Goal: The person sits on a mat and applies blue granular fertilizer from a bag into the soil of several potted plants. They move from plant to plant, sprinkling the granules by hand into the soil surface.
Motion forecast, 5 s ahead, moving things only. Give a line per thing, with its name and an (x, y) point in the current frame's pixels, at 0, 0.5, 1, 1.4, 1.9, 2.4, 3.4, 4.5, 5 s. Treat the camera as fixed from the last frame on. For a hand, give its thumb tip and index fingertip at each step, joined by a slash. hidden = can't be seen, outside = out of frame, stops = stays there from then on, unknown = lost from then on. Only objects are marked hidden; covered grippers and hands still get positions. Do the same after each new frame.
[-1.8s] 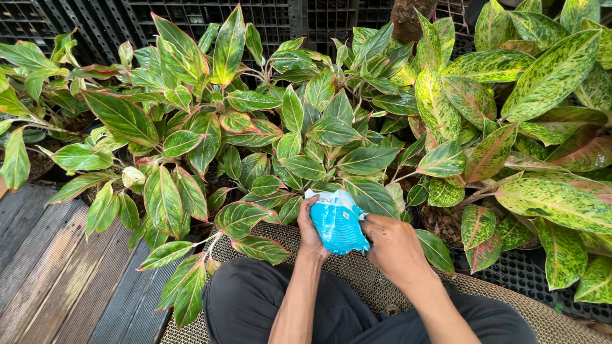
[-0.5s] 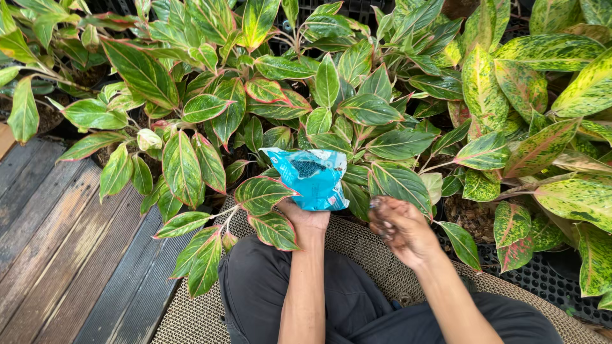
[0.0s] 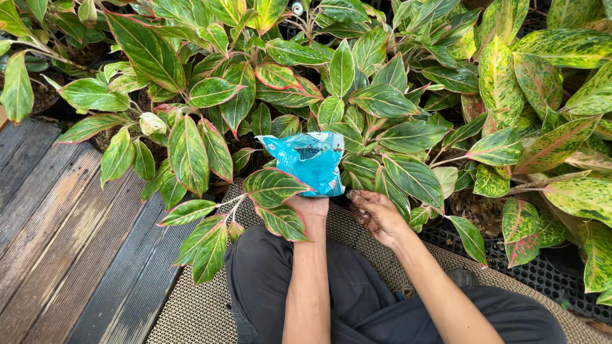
blue and white fertilizer bag: (308, 163) (305, 163) (310, 163) (311, 163) (315, 163) (319, 165) (406, 210) stops
left hand: (281, 172)/(292, 156) (282, 172)/(293, 159) (281, 169)/(294, 156) (281, 169)/(296, 156) (286, 171)/(300, 158) (289, 172)/(304, 159) (374, 184)/(395, 180) (377, 185)/(400, 186) (378, 184)/(400, 184)
right hand: (354, 196)/(350, 197) (347, 195)/(348, 192) (347, 200)/(348, 198) (349, 200)/(352, 197) (358, 199)/(354, 188) (365, 209)/(355, 191) (424, 275)/(414, 254) (438, 232)/(433, 218) (435, 234)/(435, 215)

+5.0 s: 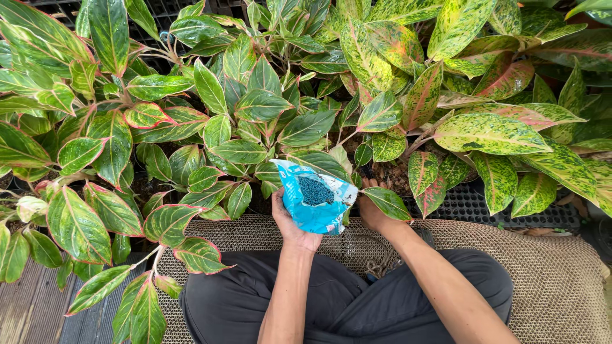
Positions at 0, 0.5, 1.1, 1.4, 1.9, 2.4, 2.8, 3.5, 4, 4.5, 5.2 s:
left hand: (279, 188)/(299, 180) (276, 188)/(297, 177) (278, 190)/(299, 179) (280, 190)/(299, 180) (283, 187)/(305, 177) (282, 185)/(302, 178) (288, 186)/(307, 179) (293, 185)/(309, 182) (289, 186)/(305, 183) (278, 190)/(295, 180) (273, 193)/(288, 186)
right hand: (366, 207)/(362, 190) (363, 211)/(362, 192) (364, 198)/(368, 191) (366, 197)/(364, 193) (364, 199)/(365, 196) (377, 238)/(378, 231) (340, 213)/(333, 201) (339, 212)/(337, 203) (341, 215)/(327, 202) (371, 205)/(367, 202) (371, 211)/(365, 211)

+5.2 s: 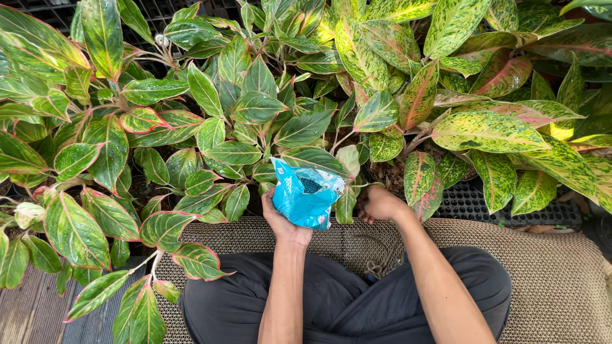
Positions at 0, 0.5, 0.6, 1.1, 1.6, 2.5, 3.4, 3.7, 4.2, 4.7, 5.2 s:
blue and white fertilizer bag: (306, 195) (307, 195) (308, 196) (307, 195) (308, 194) (316, 201) (334, 187) (338, 154) (337, 175) stops
left hand: (268, 192)/(283, 185) (269, 193)/(285, 185) (269, 193)/(285, 185) (269, 193)/(285, 184) (272, 190)/(288, 180) (283, 190)/(305, 176) (294, 182)/(317, 166) (302, 148)/(326, 137) (305, 162)/(323, 156) stops
right hand: (367, 209)/(362, 209) (359, 197)/(354, 187) (359, 197)/(355, 187) (363, 199)/(362, 189) (365, 203)/(359, 190) (354, 223)/(351, 206) (402, 215)/(405, 201) (392, 209)/(391, 192) (382, 198)/(384, 177) (378, 200)/(377, 175) (371, 197)/(372, 174)

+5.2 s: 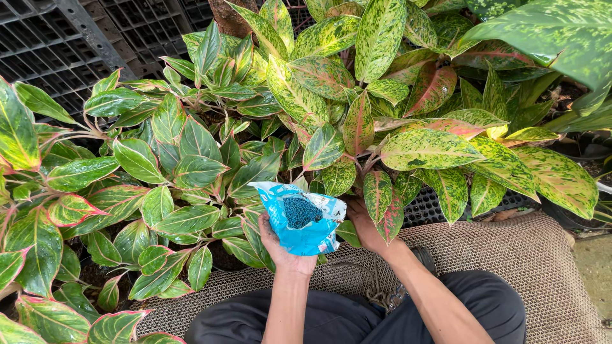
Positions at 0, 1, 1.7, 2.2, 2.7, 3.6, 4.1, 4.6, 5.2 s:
blue and white fertilizer bag: (301, 219) (299, 217) (299, 217) (299, 217) (300, 217) (300, 217) (301, 217) (316, 216) (312, 227)
right hand: (346, 226)/(341, 202) (348, 222)/(342, 201) (362, 223)/(354, 208) (355, 222)/(347, 205) (356, 227)/(348, 203) (356, 226)/(352, 199) (355, 225)/(353, 205) (361, 214)/(357, 196) (344, 246)/(336, 233)

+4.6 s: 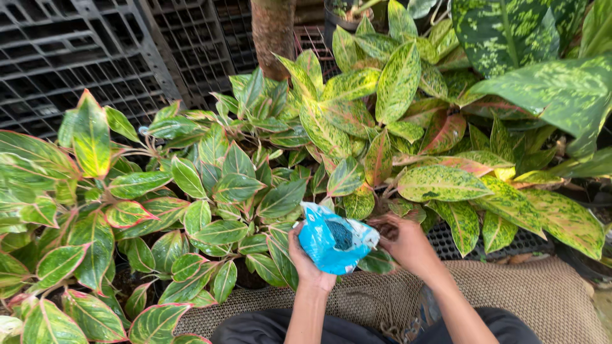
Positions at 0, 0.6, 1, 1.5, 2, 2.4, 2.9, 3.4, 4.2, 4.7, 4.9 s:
blue and white fertilizer bag: (336, 240) (331, 250) (333, 251) (335, 251) (336, 244) (324, 242) stops
left hand: (297, 226)/(312, 220) (299, 230)/(315, 224) (303, 230)/(318, 225) (306, 229)/(322, 225) (299, 229)/(314, 224) (284, 233)/(297, 225) stops
right hand: (376, 242)/(372, 225) (366, 264)/(359, 252) (371, 264)/(363, 257) (368, 265)/(357, 253) (372, 247)/(371, 238) (390, 222)/(388, 217) (374, 229)/(377, 222) (374, 226)/(375, 216) (374, 253)/(372, 253) (376, 232)/(374, 222) (363, 237)/(358, 223)

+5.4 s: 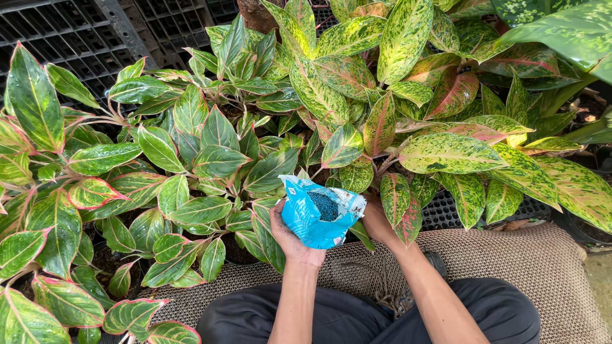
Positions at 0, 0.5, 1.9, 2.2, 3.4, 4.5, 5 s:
blue and white fertilizer bag: (320, 212) (320, 212) (322, 214) (319, 217) (384, 220) outside outside
left hand: (275, 205)/(291, 195) (277, 204)/(292, 194) (279, 203)/(297, 193) (282, 203)/(301, 192) (335, 199)/(370, 187) outside outside
right hand: (354, 209)/(345, 193) (355, 211)/(345, 197) (364, 214)/(355, 194) (374, 227)/(366, 205) (489, 219)/(474, 199) outside outside

